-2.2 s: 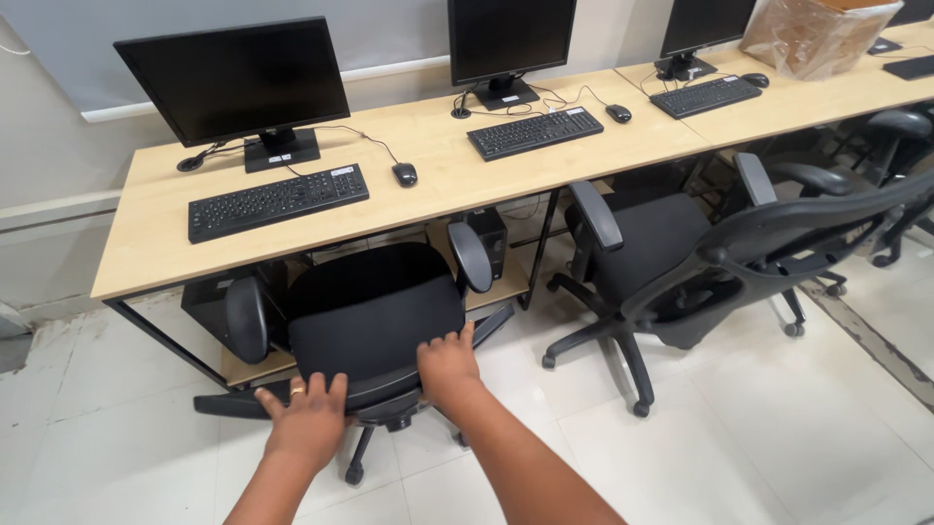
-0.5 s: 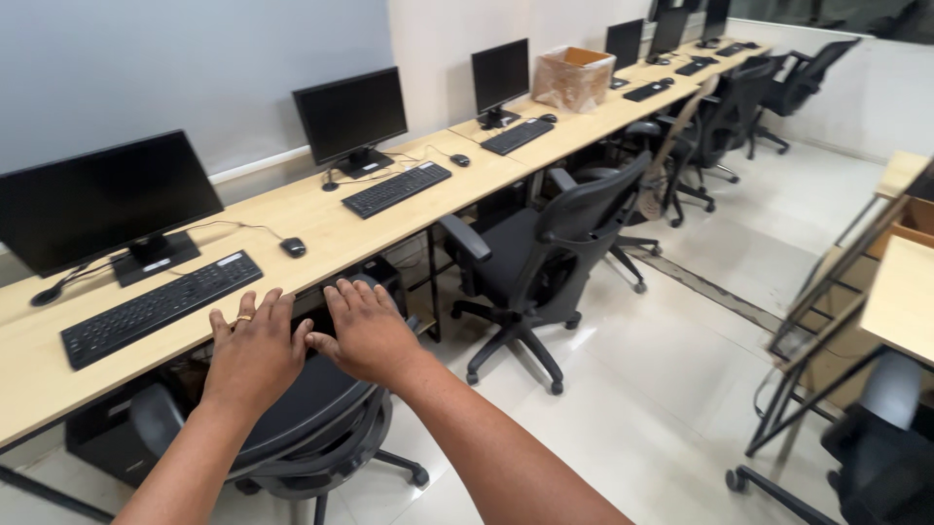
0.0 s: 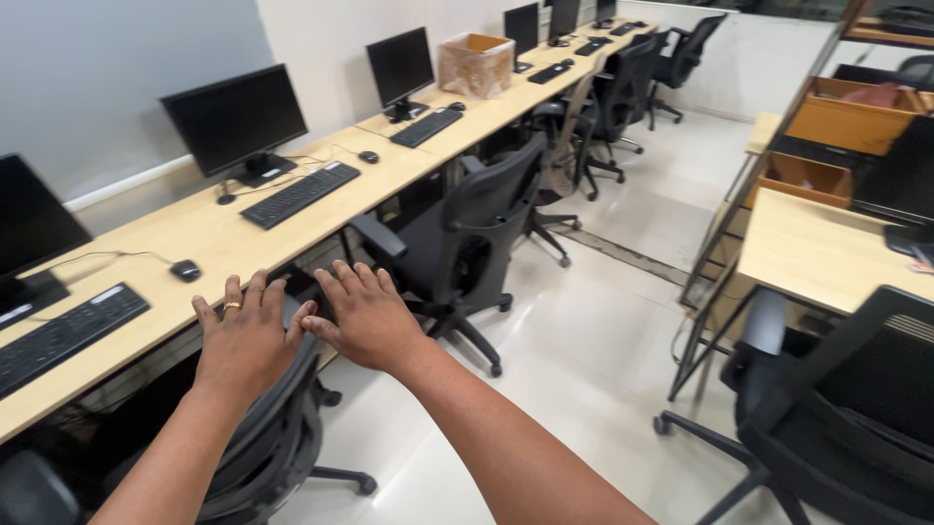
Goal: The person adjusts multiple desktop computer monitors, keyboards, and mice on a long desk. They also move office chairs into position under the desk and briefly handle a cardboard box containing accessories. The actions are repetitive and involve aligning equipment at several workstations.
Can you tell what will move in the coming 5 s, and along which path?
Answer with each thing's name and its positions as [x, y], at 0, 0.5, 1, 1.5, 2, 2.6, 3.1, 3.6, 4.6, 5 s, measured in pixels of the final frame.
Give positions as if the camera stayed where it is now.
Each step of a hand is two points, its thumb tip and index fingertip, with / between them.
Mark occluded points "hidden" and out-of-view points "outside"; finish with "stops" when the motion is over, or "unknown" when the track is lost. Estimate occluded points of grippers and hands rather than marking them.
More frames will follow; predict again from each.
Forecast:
left hand: [307, 315]/[274, 280] [459, 282]/[430, 249] [550, 264]/[526, 232] [632, 245]/[614, 211] [723, 244]/[704, 208] [876, 284]/[857, 244] outside outside outside outside
right hand: [305, 326]/[325, 270] [463, 291]/[480, 241] [557, 274]/[575, 233] [638, 252]/[661, 217] [732, 248]/[761, 215] [895, 288]/outside outside outside outside outside

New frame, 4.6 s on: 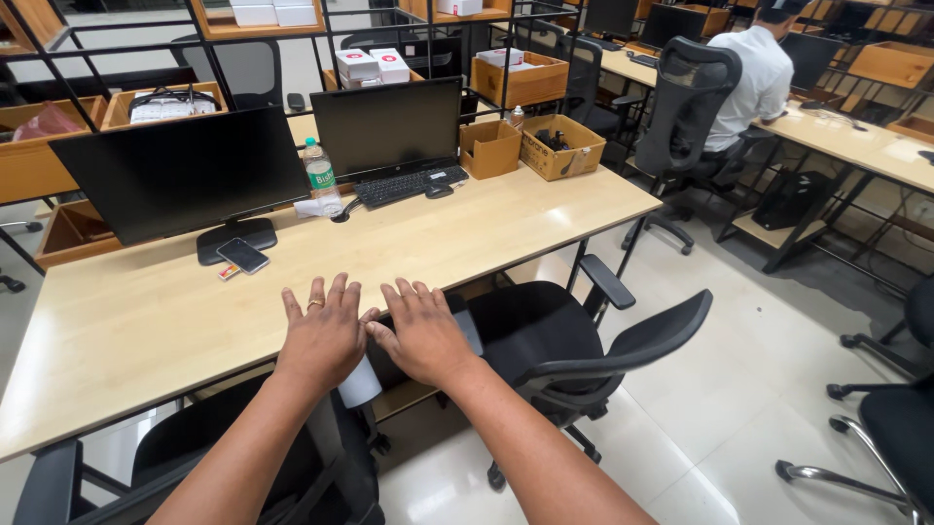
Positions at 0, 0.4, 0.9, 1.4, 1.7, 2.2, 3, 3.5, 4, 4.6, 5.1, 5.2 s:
black wired mouse: [439, 191] [439, 191] [439, 191] [439, 191] [439, 191] [439, 191] [439, 191] [439, 191] [459, 182] [503, 170] stops
left hand: [370, 317]/[350, 284] [424, 267]/[407, 241] [468, 232]/[451, 209] [510, 225]/[489, 208] [511, 223]/[489, 210] [492, 243]/[473, 235] [459, 231]/[438, 223] [442, 197]/[417, 188] [429, 187]/[409, 179] [437, 180]/[409, 165] [442, 185]/[413, 162] [441, 187]/[413, 164]
right hand: [371, 329]/[388, 284] [428, 275]/[440, 240] [473, 234]/[482, 206] [521, 226]/[519, 196] [521, 223]/[519, 197] [495, 230]/[492, 207] [474, 214]/[480, 186] [449, 194]/[448, 167] [458, 188]/[452, 178] [498, 175]/[495, 162] stops

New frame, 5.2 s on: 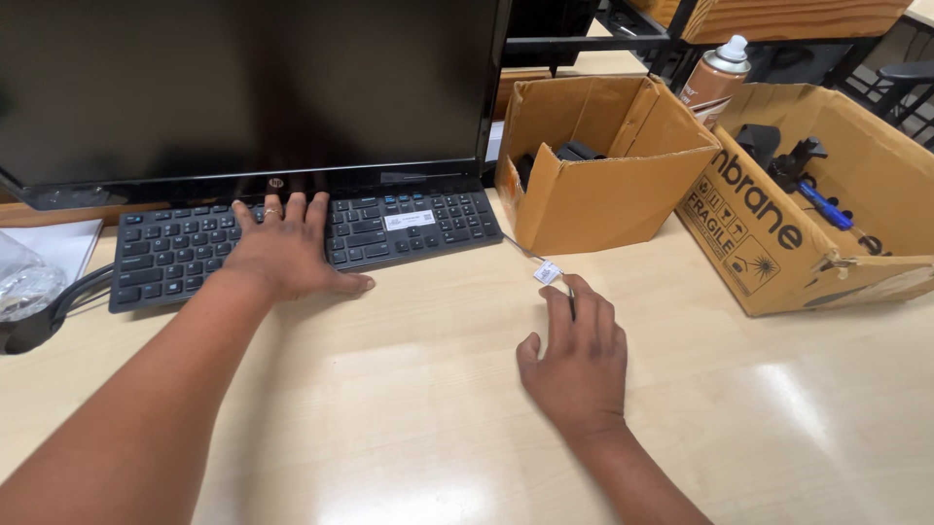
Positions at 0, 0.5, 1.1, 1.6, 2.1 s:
black keyboard with white label: [309, 244] [299, 290] [218, 464] [210, 509] [235, 490]
black wired mouse: [572, 314] [567, 325] [529, 378] [512, 405] [513, 407]
left hand: [364, 294]/[317, 198] [318, 352]/[316, 235] outside/[240, 387] outside/[239, 430] outside/[273, 412]
right hand: [538, 339]/[551, 292] [535, 336]/[563, 286] [513, 386]/[529, 340] [495, 414]/[511, 365] [499, 412]/[516, 364]

